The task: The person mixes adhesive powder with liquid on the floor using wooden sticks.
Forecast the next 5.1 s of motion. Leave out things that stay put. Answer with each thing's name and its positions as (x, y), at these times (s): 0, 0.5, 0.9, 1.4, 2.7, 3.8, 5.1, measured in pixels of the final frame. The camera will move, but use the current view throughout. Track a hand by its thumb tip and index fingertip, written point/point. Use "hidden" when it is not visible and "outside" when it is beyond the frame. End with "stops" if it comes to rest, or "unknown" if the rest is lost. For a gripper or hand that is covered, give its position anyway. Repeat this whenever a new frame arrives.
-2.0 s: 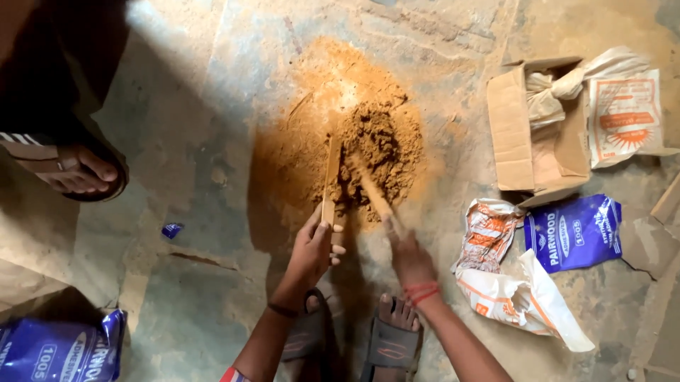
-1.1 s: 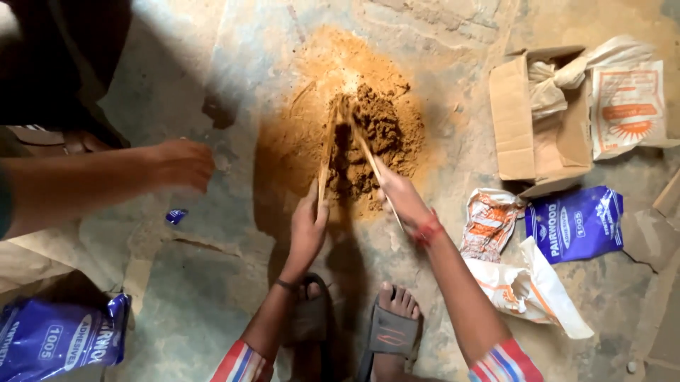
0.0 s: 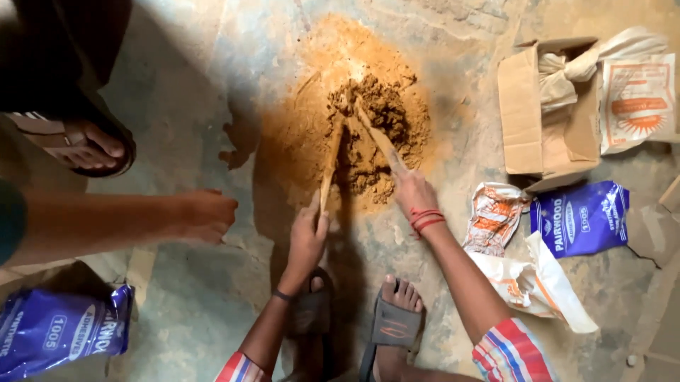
flat wooden stick: (329, 170) (307, 182) (293, 189) (346, 190) (366, 192) (338, 157) (347, 136)
flat wooden stick: (386, 146) (368, 231) (373, 204) (403, 175) (422, 172) (428, 143) (447, 151)
left hand: (324, 216)/(317, 193) (311, 219)/(303, 198) (299, 227)/(299, 230) (342, 230)/(337, 210) (348, 224)/(364, 201) (336, 199)/(329, 179) (330, 165)/(335, 163)
right hand: (405, 182)/(392, 161) (394, 255)/(389, 241) (396, 223)/(391, 208) (418, 191)/(413, 182) (437, 185)/(421, 182) (437, 156)/(438, 161) (456, 159)/(450, 177)

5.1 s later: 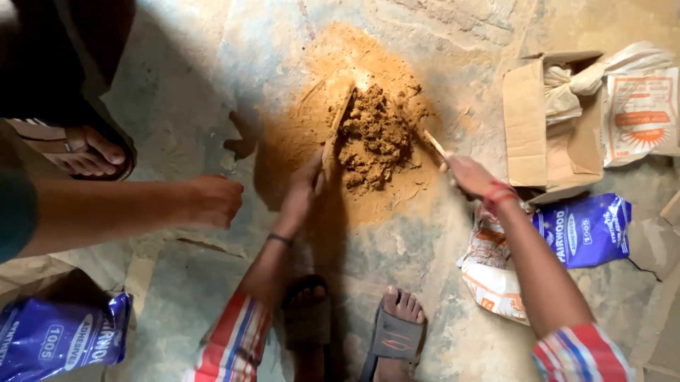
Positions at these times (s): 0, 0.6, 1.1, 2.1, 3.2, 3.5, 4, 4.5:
flat wooden stick: (335, 133) (356, 173) (349, 180) (336, 169) (329, 200) (339, 199) (337, 207) (326, 210)
flat wooden stick: (437, 147) (413, 179) (397, 191) (400, 155) (379, 212) (390, 147) (395, 197) (365, 201)
left hand: (317, 162)/(323, 161) (316, 219)/(332, 189) (315, 230)/(330, 195) (306, 217)/(321, 191) (328, 252)/(321, 217) (328, 258)/(327, 221) (339, 254)/(328, 221) (334, 258)/(321, 226)
right hand: (445, 156)/(440, 174) (431, 207)/(438, 195) (420, 210)/(423, 203) (418, 182)/(424, 176) (398, 230)/(403, 231) (416, 175)/(420, 167) (419, 222)/(424, 215) (386, 227)/(392, 217)

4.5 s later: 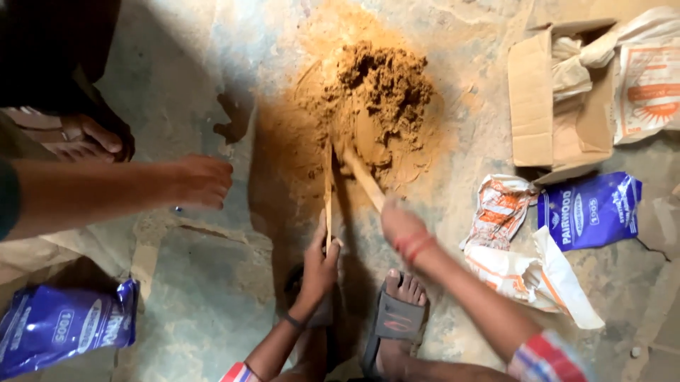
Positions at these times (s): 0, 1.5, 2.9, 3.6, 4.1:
flat wooden stick: (328, 193) (326, 204) (390, 53) (350, 79) (323, 78)
flat wooden stick: (370, 186) (393, 204) (413, 184) (419, 157) (413, 164)
left hand: (337, 241)/(323, 210) (337, 250)/(328, 225) (358, 45)/(363, 55) (326, 80)/(339, 77) (280, 126)/(294, 95)
right hand: (391, 211)/(397, 201) (422, 220)/(424, 203) (428, 214)/(433, 197) (432, 194)/(430, 188) (408, 178)/(407, 176)

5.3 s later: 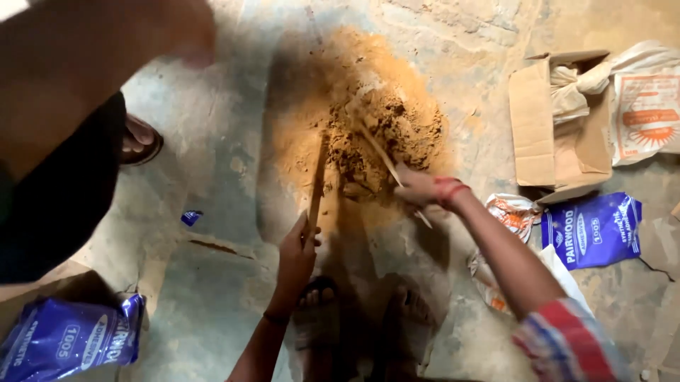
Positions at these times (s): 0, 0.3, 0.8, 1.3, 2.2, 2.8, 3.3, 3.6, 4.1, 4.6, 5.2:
flat wooden stick: (318, 186) (320, 191) (324, 199) (339, 199) (337, 210) (334, 218) (333, 217) (342, 221) (335, 230) stops
flat wooden stick: (390, 166) (397, 184) (380, 185) (384, 164) (388, 204) (372, 209) (379, 163) (390, 211) (378, 196) (379, 164) (386, 159)
left hand: (313, 228)/(308, 208) (319, 245)/(317, 231) (326, 240)/(322, 220) (334, 250)/(330, 227) (340, 263)/(334, 246) (341, 262)/(338, 249) (340, 264)/(330, 239) (349, 270)/(341, 245) (341, 277)/(328, 249) (344, 276)/(332, 247) (341, 281)/(330, 254)
right hand: (402, 190)/(408, 170) (423, 204)/(425, 196) (403, 214)/(404, 207) (393, 192)/(402, 171) (412, 235)/(415, 217) (395, 233)/(398, 234) (397, 197)/(404, 195) (415, 238)/(417, 226) (395, 225)/(401, 226) (401, 190)/(406, 174) (410, 187)/(413, 168)

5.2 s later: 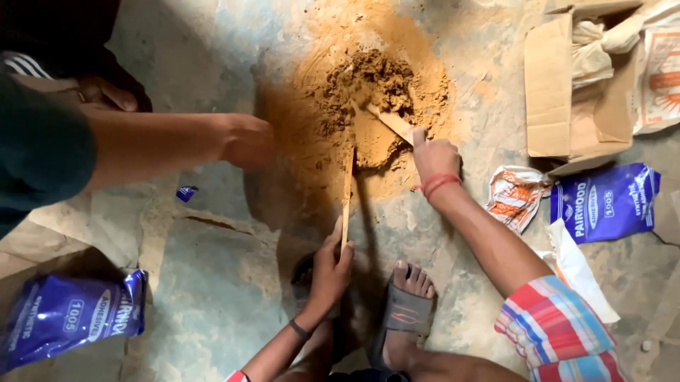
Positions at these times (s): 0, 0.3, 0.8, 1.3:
flat wooden stick: (347, 196) (343, 178) (389, 204) (386, 204)
flat wooden stick: (398, 126) (409, 153) (411, 210) (416, 204)
left hand: (348, 244)/(338, 218) (336, 243)/(328, 211) (344, 249)/(370, 218) (341, 245)/(370, 211)
right hand: (421, 157)/(426, 137) (413, 179)/(400, 175) (423, 204)/(404, 211) (424, 221)/(414, 212)

